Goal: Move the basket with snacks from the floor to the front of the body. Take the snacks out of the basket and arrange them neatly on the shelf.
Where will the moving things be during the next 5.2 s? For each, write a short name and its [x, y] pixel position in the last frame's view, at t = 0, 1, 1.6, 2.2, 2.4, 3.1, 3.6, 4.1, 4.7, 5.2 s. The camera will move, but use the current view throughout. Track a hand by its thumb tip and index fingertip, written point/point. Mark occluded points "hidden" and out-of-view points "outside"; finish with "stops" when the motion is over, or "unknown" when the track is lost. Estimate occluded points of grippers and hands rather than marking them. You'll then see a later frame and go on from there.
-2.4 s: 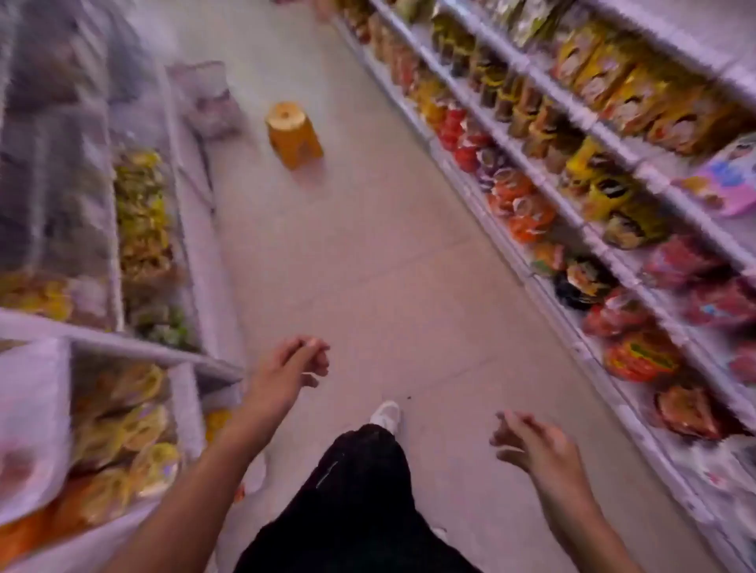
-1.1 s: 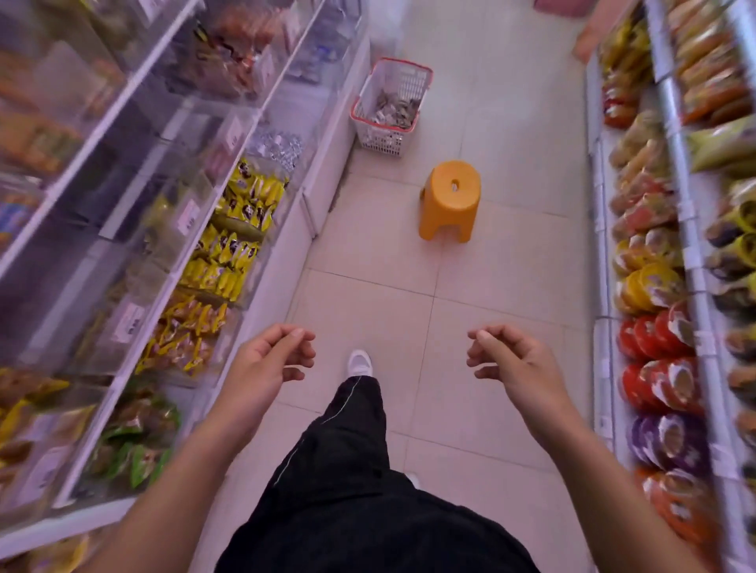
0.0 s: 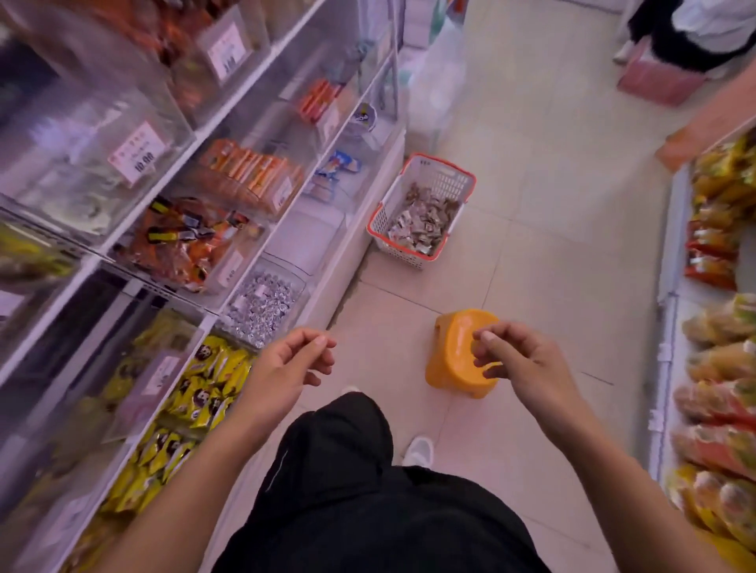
white shopping basket with red handles: [422, 210] [422, 210] [422, 204] [422, 216] [408, 246] [375, 298] stops
clear plastic bin with 10.80 price tag: [305, 236] [305, 236] [305, 236] [305, 236] [305, 236] [305, 236] [305, 236] [296, 230] [320, 233] [326, 236]
left hand: [320, 342]/[334, 347] [401, 133]/[409, 136] [401, 227]/[403, 230] [392, 253]/[396, 256] [375, 287]/[378, 292] [331, 342]/[335, 348] [345, 280]/[338, 283] [325, 254]/[319, 256] [341, 255]/[338, 258] [350, 258]/[340, 258]
right hand: [484, 338]/[474, 341] [477, 139]/[470, 146] [422, 230]/[419, 233] [398, 260]/[393, 263] [390, 288]/[383, 293] [388, 238]/[390, 237] [364, 239]/[357, 230] [336, 237]/[329, 237] [350, 241]/[351, 242] [356, 245]/[355, 245]

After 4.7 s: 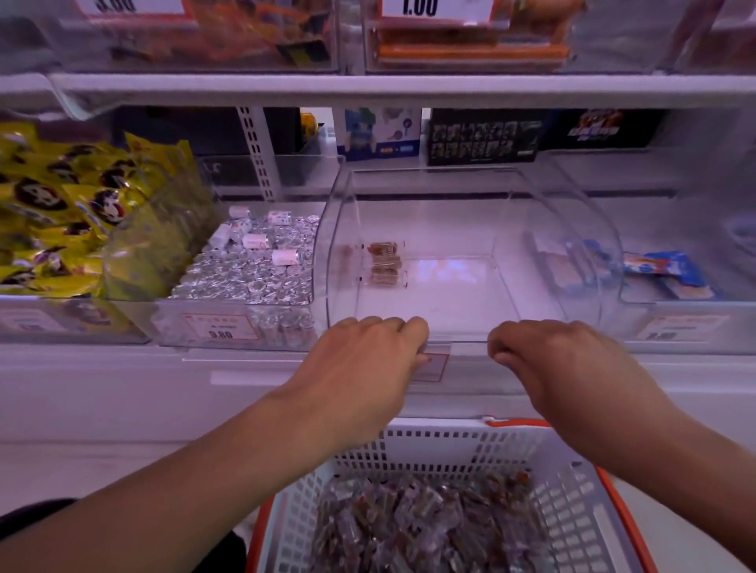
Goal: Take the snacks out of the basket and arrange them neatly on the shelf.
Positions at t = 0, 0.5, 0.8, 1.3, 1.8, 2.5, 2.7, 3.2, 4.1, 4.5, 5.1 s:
clear plastic bin with 10.80 price tag: [463, 278] [461, 284] [458, 290] [433, 291] [439, 295] [451, 296] stops
bunch of clear-wrapped brown snacks: hidden hidden hidden hidden hidden hidden hidden hidden [430, 563] [456, 487] [462, 459]
left hand: [430, 341]/[419, 341] [432, 363]/[417, 342] [333, 285]/[295, 290] [325, 289]/[296, 317] [326, 294]/[304, 325] [366, 438]/[319, 436] [368, 557]/[362, 548] outside/[340, 566] [397, 557]/[406, 539] [420, 546]/[462, 462] [486, 472]/[503, 466]
right hand: [496, 349]/[495, 357] [494, 372]/[493, 371] [406, 302]/[409, 270] [392, 263]/[419, 267] [384, 254]/[408, 270] [449, 406]/[470, 449] outside/[443, 566] outside outside/[460, 570] [515, 508]/[494, 462] [499, 480]/[472, 389]

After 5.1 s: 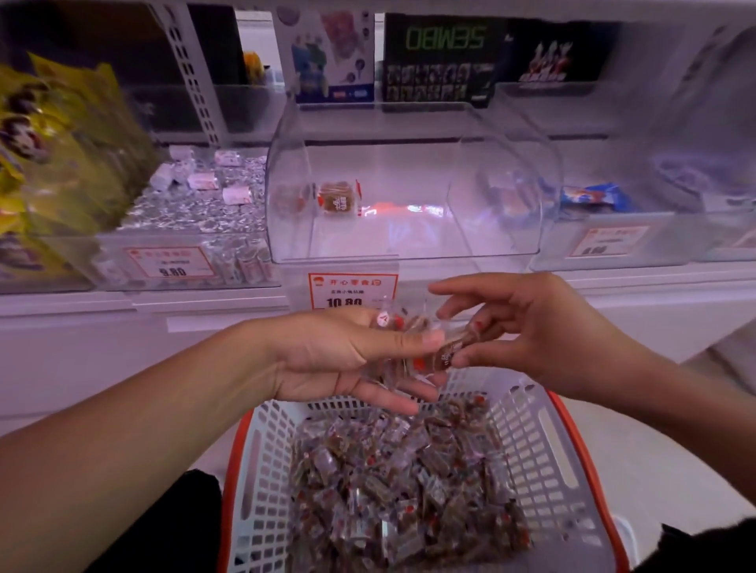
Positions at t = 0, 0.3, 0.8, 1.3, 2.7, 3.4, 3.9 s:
clear plastic bin with 10.80 price tag: [408, 213] [408, 213] [408, 213] [416, 210] [390, 214] stops
bunch of clear-wrapped brown snacks: [419, 348] [410, 343] [418, 353] [354, 173] [329, 204] [334, 210] [334, 210]
left hand: [441, 351]/[456, 352] [427, 404]/[445, 364] [419, 409]/[428, 347] [309, 195]/[267, 230] [273, 194]/[263, 220] [273, 354]/[242, 371] [378, 564]/[334, 498]
right hand: [454, 368]/[428, 291] [422, 370]/[410, 278] [414, 394]/[398, 340] [356, 192]/[368, 186] [345, 205]/[344, 199] [350, 242]/[354, 254] [434, 537]/[432, 476]

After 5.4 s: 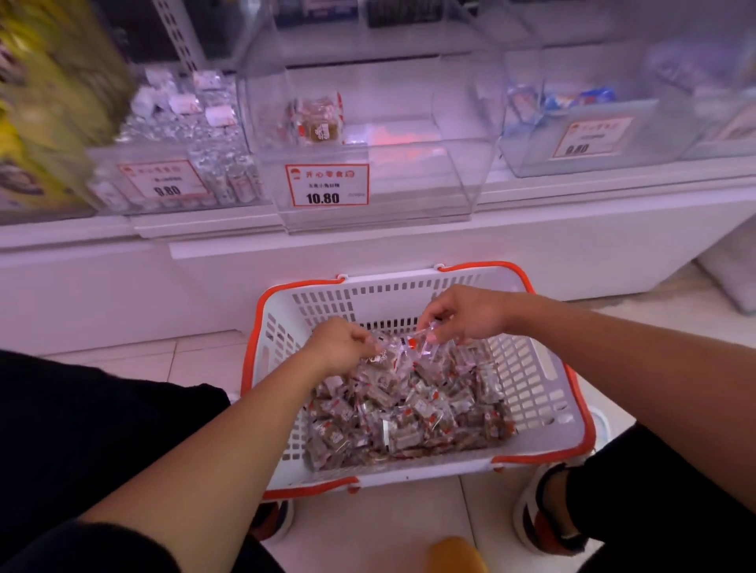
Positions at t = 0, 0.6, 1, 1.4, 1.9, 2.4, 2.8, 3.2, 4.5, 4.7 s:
clear plastic bin with 10.80 price tag: [372, 124] [372, 124] [372, 124] [372, 124] [372, 124] [372, 124] [372, 124] [396, 126] [375, 137] [375, 137]
bunch of clear-wrapped brown snacks: [402, 346] [405, 281] [417, 269] [403, 264] [399, 266] [398, 260] [424, 107] [321, 123] [315, 134] [315, 134]
left hand: [383, 348]/[373, 357] [384, 270]/[382, 273] [397, 264]/[400, 260] [389, 242]/[425, 258] [403, 246]/[404, 245] [371, 190]/[396, 236] [317, 49]/[300, 121] [272, 115]/[261, 140] [342, 240]/[315, 242] [357, 380]/[341, 366]
right hand: [428, 341]/[420, 336] [439, 272]/[427, 267] [438, 266]/[432, 256] [426, 259]/[413, 234] [421, 253]/[422, 233] [412, 272]/[404, 214] [443, 125]/[430, 102] [328, 136]/[332, 119] [380, 223]/[371, 217] [437, 415]/[427, 373]

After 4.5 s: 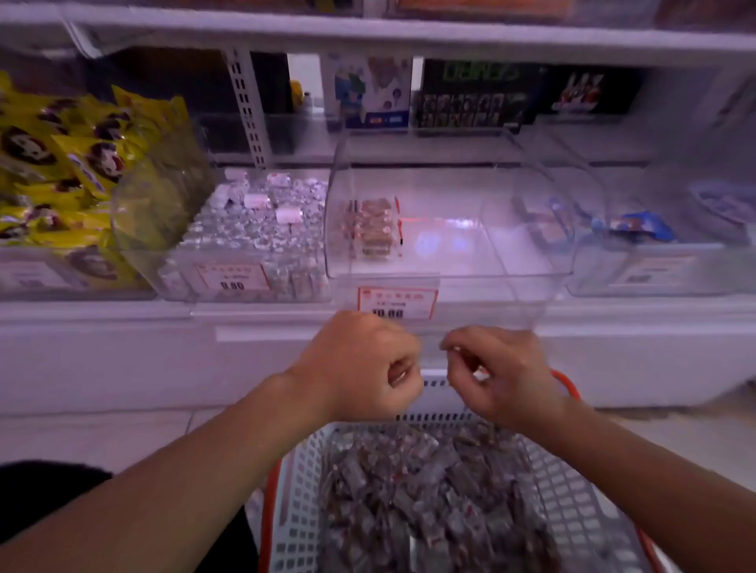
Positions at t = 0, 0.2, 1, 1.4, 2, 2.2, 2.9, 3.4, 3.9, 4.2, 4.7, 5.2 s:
bunch of clear-wrapped brown snacks: hidden hidden hidden hidden [420, 528] [418, 466] [484, 325] [479, 313] [487, 301] [491, 216] [375, 251] [376, 256]
left hand: [408, 363]/[385, 369] [390, 496]/[372, 473] [399, 515]/[386, 517] [389, 522]/[369, 513] [389, 551]/[396, 550] [402, 475]/[412, 473] [495, 309]/[514, 329] [474, 237]/[515, 340] [462, 211]/[505, 312] [396, 150]/[383, 212] [337, 239]/[325, 256] [339, 237]/[325, 253]
right hand: [446, 346]/[438, 339] [479, 550]/[464, 489] [456, 548]/[456, 532] [459, 532]/[456, 536] [471, 523]/[464, 520] [461, 477]/[444, 461] [534, 344]/[521, 303] [509, 329]/[513, 252] [492, 324]/[498, 272] [472, 236]/[489, 202] [374, 267]/[376, 241] [376, 265]/[382, 224]

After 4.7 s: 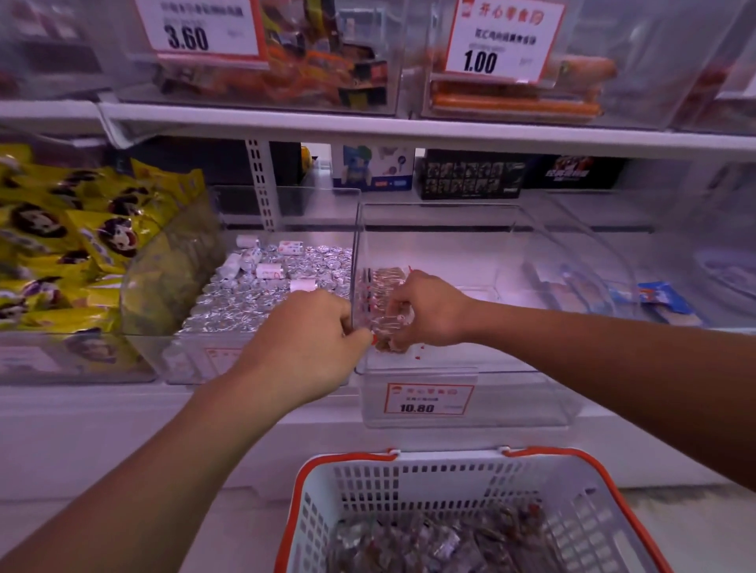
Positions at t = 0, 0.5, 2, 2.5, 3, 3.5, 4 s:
clear plastic bin with 10.80 price tag: [472, 319] [474, 318] [451, 321] stops
bunch of clear-wrapped brown snacks: [391, 325] [392, 330] hidden hidden hidden [413, 348] [413, 348]
bunch of clear-wrapped brown snacks: hidden hidden hidden hidden outside [506, 520] [515, 486]
left hand: [362, 325]/[349, 344] [364, 324]/[349, 341] outside outside outside [466, 552]/[455, 565] [489, 494]/[507, 475]
right hand: [393, 346]/[394, 316] [396, 343]/[401, 300] outside outside outside [522, 499]/[523, 515] [531, 461]/[525, 487]

